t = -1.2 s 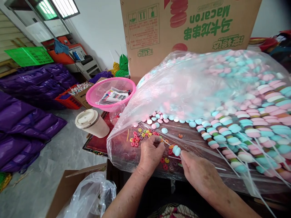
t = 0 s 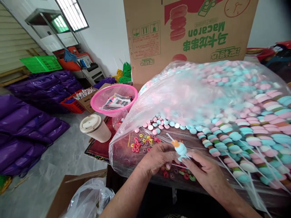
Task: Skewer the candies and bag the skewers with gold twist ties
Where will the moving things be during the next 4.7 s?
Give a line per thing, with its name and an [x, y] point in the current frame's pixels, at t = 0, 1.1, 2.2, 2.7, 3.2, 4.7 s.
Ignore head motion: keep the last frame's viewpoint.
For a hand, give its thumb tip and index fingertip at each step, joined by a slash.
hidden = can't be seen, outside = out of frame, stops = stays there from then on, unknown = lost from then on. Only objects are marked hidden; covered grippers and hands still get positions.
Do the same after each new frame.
white stick skewer with blue candy: [181, 149] [188, 146] [185, 148] [188, 146] [185, 148] [179, 168]
orange candy ring: [176, 144] [184, 138] [181, 141] [185, 139] [181, 141] [175, 161]
blue and pink macaron candy: [180, 158] [182, 155] [182, 160] [185, 162] [180, 158] [169, 151]
left hand: [179, 152]/[180, 153] [181, 158]/[181, 150] [191, 168]/[187, 164] [190, 170]/[186, 163] [186, 164]/[179, 159] [168, 158]/[169, 150]
right hand: [184, 158]/[180, 157] [189, 156]/[187, 160] [185, 160]/[184, 164] [187, 157]/[189, 164] [182, 161]/[181, 163] [185, 175]/[184, 185]

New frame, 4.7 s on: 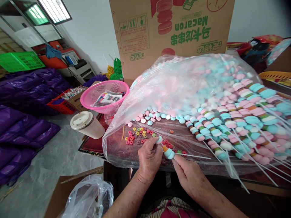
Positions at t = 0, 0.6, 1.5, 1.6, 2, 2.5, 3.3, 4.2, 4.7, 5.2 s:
white stick skewer with blue candy: [169, 154] [167, 153] [172, 155] [171, 153] [168, 151] [165, 157] [172, 149] [171, 154] [171, 153] [173, 150]
orange candy ring: [165, 148] [163, 148] [164, 148] [164, 147] [165, 147] [160, 153] [168, 145] [166, 150] [166, 149] [170, 146]
blue and pink macaron candy: [159, 140] [160, 143] [167, 148] [166, 147] [161, 144] [156, 150] [164, 140] [162, 146] [162, 145] [167, 141]
red candy ring: hidden hidden hidden hidden hidden hidden hidden hidden [156, 141] [163, 138]
left hand: [159, 146]/[160, 139] [161, 149]/[163, 142] [169, 142]/[170, 144] [167, 141]/[170, 142] [140, 142]/[141, 143] [149, 144]/[149, 143] [145, 137]/[145, 136] [155, 142]/[156, 141] [155, 142]/[158, 141] [161, 141]/[165, 139]
right hand: [174, 159]/[174, 168] [174, 160]/[169, 164] [175, 160]/[177, 170] [175, 157]/[176, 165] [174, 156]/[179, 165] [172, 162]/[175, 171] [174, 155]/[182, 167] [175, 159]/[179, 170] [174, 158]/[179, 169] [175, 155]/[181, 166]

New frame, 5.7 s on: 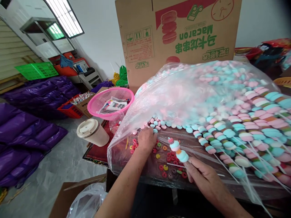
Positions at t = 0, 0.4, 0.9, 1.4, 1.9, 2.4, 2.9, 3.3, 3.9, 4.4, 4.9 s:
white stick skewer with blue candy: [182, 156] [181, 156] [178, 155] [175, 146] [159, 125] [174, 136] [173, 145] [180, 162] [180, 163] [176, 165] [174, 165]
orange candy ring: [178, 151] [177, 151] [174, 150] [174, 144] [173, 139] [173, 133] [170, 141] [175, 158] [175, 159] [171, 160] [171, 161]
blue and pink macaron candy: [175, 146] [174, 146] [171, 146] [170, 141] [170, 134] [170, 128] [167, 135] [170, 153] [170, 154] [168, 156] [169, 156]
red candy ring: [171, 140] [169, 141] hidden hidden hidden [168, 123] [163, 130] [164, 149] [165, 150] stops
pink and white macaron candy: hidden hidden hidden hidden hidden [166, 139] [162, 142] [155, 140] [159, 143] [160, 145] [162, 146]
left hand: [155, 134]/[154, 133] [161, 133]/[161, 133] [167, 133]/[172, 141] [164, 132]/[165, 131] [149, 133]/[151, 130] [167, 144]/[168, 137] [168, 147]/[165, 140] [159, 143]/[155, 137] [158, 148]/[158, 141] [157, 151]/[160, 144] [158, 152]/[164, 146]
right hand: [186, 161]/[193, 178] [185, 160]/[192, 176] [182, 162]/[186, 175] [179, 150]/[179, 159] [164, 128]/[163, 129] [169, 140]/[168, 141] [171, 154]/[168, 152] [186, 170]/[195, 186] [185, 169]/[196, 184] [180, 170]/[191, 185] [180, 169]/[189, 183]

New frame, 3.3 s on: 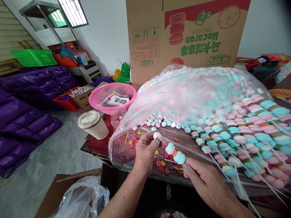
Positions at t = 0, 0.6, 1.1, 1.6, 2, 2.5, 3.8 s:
white stick skewer with blue candy: [179, 157] [179, 159] [175, 160] [173, 160] [177, 153] [169, 160] hidden
orange candy ring: [175, 153] [174, 154] [171, 156] [170, 156] [173, 149] [165, 156] hidden
blue and pink macaron candy: [170, 148] [170, 150] [168, 151] [168, 152] [170, 145] [163, 152] hidden
red candy ring: [165, 144] [165, 145] [164, 146] [165, 147] [166, 141] [159, 148] hidden
pink and white macaron candy: [157, 136] [160, 139] [160, 141] [163, 142] [164, 138] [158, 144] hidden
left hand: [161, 138]/[157, 133] [158, 144]/[159, 137] [157, 146]/[161, 140] [159, 147]/[164, 142] [162, 141]/[162, 135] [158, 134]/[162, 144] [149, 133]/[151, 133]
right hand: [185, 164]/[192, 179] [184, 164]/[193, 178] [179, 164]/[188, 179] [178, 164]/[186, 177] [178, 157]/[184, 172] [173, 165]/[178, 179] [239, 130]/[240, 141]

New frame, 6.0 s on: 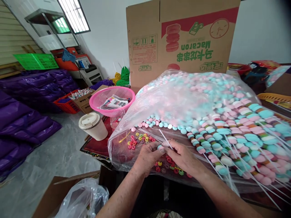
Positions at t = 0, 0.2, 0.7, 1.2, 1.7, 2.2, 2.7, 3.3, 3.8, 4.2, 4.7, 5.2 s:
white skewer stick: [166, 140] [164, 147] [165, 149] [165, 153] [165, 154] [166, 156] hidden hidden [167, 154] [170, 144] [164, 148] [162, 149]
pink and blue macaron candy: [161, 147] [157, 146] [157, 144] [156, 145] [159, 147] [162, 149] [164, 150] [165, 151] [162, 147] [173, 147] [168, 151] [166, 153]
left hand: [168, 149]/[168, 146] [163, 145]/[162, 144] [163, 148]/[160, 142] [160, 149]/[159, 144] [159, 152]/[162, 143] [161, 153]/[165, 146] [161, 154]/[167, 151] [163, 154]/[168, 148] [161, 152]/[163, 144] [150, 140]/[148, 135] [151, 138]/[151, 140] [155, 142]/[151, 142]
right hand: [165, 147]/[160, 145] [173, 154]/[162, 145] [178, 161]/[167, 148] [179, 164]/[168, 153] [174, 164]/[167, 157] [171, 164]/[165, 159] [171, 162]/[163, 156] [171, 158]/[164, 160] [174, 164]/[167, 161] [177, 154]/[171, 154] [173, 157]/[172, 164] [173, 161]/[169, 163]

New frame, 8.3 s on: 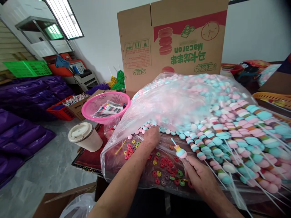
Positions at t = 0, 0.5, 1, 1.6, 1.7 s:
white skewer stick: [180, 152] [172, 158] [172, 160] [175, 152] [180, 148]
pink and blue macaron candy: [181, 154] [174, 160] [174, 162] [177, 154] [182, 150]
yellow candy ring: [177, 148] [169, 155] [169, 157] [173, 149] [177, 145]
blue macaron candy: hidden [161, 148] [162, 150] [169, 144] [172, 139]
left hand: [159, 133]/[161, 130] [157, 151]/[164, 147] [162, 152]/[165, 148] [167, 144]/[171, 136] [163, 134]/[163, 127]
right hand: [183, 158]/[188, 172] [179, 164]/[180, 173] [179, 168]/[178, 175] [181, 158]/[177, 163] [183, 156]/[181, 164]

